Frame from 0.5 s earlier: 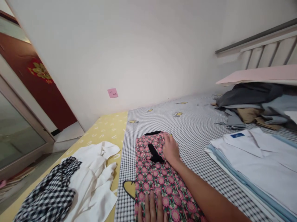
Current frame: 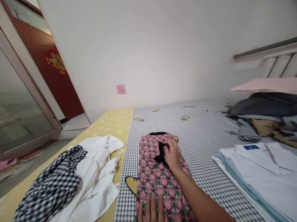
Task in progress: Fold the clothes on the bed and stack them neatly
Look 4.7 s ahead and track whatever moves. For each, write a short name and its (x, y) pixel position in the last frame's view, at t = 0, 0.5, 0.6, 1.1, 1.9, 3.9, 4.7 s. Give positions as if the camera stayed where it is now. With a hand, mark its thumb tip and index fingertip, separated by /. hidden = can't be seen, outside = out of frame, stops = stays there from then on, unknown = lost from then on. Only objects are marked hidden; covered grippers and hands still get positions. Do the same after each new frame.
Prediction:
pink floral shirt with black collar: (160, 179) (162, 180) (164, 183) outside outside outside outside
right hand: (164, 147)/(161, 143) (152, 162)/(149, 155) (151, 163)/(149, 155) outside outside unknown

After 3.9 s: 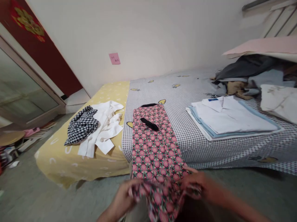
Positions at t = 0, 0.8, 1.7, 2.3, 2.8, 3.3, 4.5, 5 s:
pink floral shirt with black collar: (155, 154) (155, 143) (154, 140) (155, 141) (154, 139) (153, 143) (151, 125) (151, 125)
left hand: (143, 189)/(146, 183) (141, 153)/(144, 154) (132, 149)/(136, 139) (122, 157)/(131, 149) (132, 152)/(142, 149) unknown
right hand: (184, 188)/(184, 191) (178, 146)/(174, 146) (180, 144)/(177, 135) (194, 151)/(182, 144) (176, 149)/(167, 145) (179, 147)/(174, 139) (170, 111)/(170, 113) (162, 114)/(165, 117)

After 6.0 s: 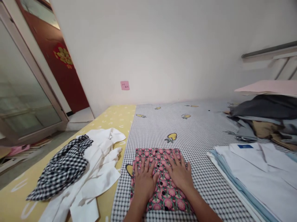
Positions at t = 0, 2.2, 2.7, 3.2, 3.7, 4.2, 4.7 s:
pink floral shirt with black collar: (160, 178) (183, 189) (184, 185) (183, 200) (183, 200) (178, 193) (182, 199)
right hand: (165, 165)/(167, 155) (198, 205)/(191, 187) (192, 193)/(192, 187) outside (217, 192)/(203, 180) (175, 166)/(170, 163) outside

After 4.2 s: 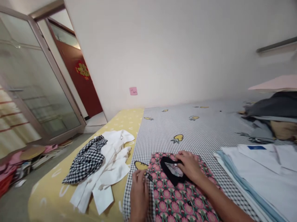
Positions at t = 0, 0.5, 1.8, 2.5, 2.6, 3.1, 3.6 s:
pink floral shirt with black collar: (181, 188) (183, 190) (183, 187) (183, 187) (179, 187) (186, 187) (187, 187)
left hand: (142, 180)/(146, 171) (155, 171)/(158, 172) (148, 161)/(149, 159) (159, 158)/(162, 148) (168, 172)/(169, 160) (159, 176)/(157, 164) (159, 202)/(157, 205)
right hand: (179, 164)/(175, 161) (221, 214)/(217, 212) (182, 176)/(178, 164) (182, 175)/(177, 164) (181, 174)/(178, 163) (199, 162)/(195, 154) outside

